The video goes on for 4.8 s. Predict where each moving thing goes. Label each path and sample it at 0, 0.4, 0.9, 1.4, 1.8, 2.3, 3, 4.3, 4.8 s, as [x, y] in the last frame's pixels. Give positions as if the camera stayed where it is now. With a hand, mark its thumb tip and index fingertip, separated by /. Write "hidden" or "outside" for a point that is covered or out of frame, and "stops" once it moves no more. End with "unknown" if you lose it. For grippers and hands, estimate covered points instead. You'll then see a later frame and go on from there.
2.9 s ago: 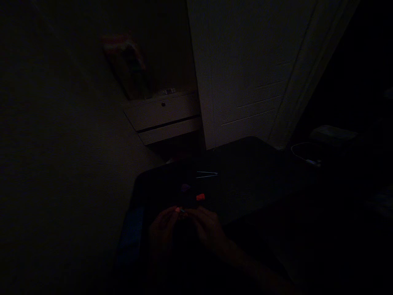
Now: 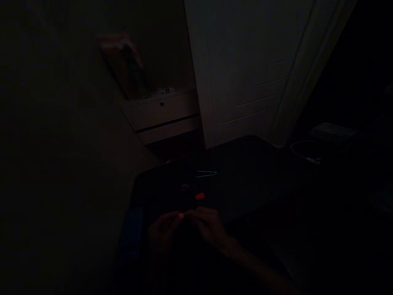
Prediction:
small metal-tipped hand tool: hidden hidden [183, 212] [183, 212] [183, 212] [185, 212] [185, 210] hidden [191, 206]
right hand: [191, 217]/[182, 216] [191, 218]/[182, 217] [189, 217]/[181, 212] [188, 219]/[181, 212] [189, 218]/[182, 212] [193, 219]/[182, 211] [195, 219]/[185, 211] [190, 216]/[182, 212] [195, 211]/[188, 209]

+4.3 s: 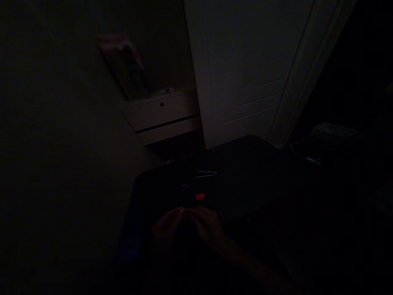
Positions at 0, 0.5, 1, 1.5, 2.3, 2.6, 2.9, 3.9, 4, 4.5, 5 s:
small orange plastic piece: [181, 210] [178, 211] [183, 212] [183, 215] stops
left hand: [183, 212]/[180, 209] [180, 212]/[178, 209] [184, 215]/[180, 213] [184, 217]/[183, 215] [183, 218]/[185, 217] [182, 218]/[184, 220] [183, 217]/[184, 217] stops

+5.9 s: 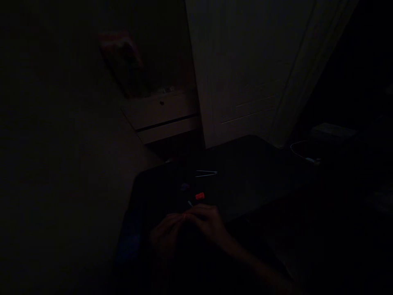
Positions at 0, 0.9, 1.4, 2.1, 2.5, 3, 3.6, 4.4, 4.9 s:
small orange plastic piece: [184, 216] [184, 213] [185, 213] [184, 214] [184, 214] [183, 215] [181, 213] [177, 210] [174, 210]
left hand: [182, 218]/[186, 218] [182, 214]/[183, 216] [181, 214]/[184, 216] [183, 215]/[183, 215] [184, 216]/[183, 214] [184, 216]/[184, 214] [186, 218]/[186, 218] [179, 211]/[175, 207] [176, 210]/[174, 208]
right hand: [185, 216]/[183, 216] [186, 213]/[183, 211] [185, 217]/[182, 212] [185, 218]/[181, 214] [189, 217]/[182, 214] [188, 217]/[181, 215] [191, 219]/[182, 218] [198, 208]/[192, 206] [198, 206]/[194, 206]

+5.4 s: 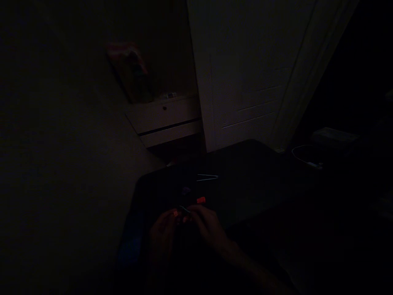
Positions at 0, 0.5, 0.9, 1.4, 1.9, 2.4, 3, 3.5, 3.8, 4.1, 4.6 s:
right hand: [192, 213]/[185, 212] [188, 220]/[179, 214] [189, 221]/[180, 214] [189, 222]/[178, 217] [190, 220]/[181, 215] [192, 223]/[179, 215] [193, 223]/[180, 213] [194, 218]/[183, 211] [192, 220]/[181, 214] stops

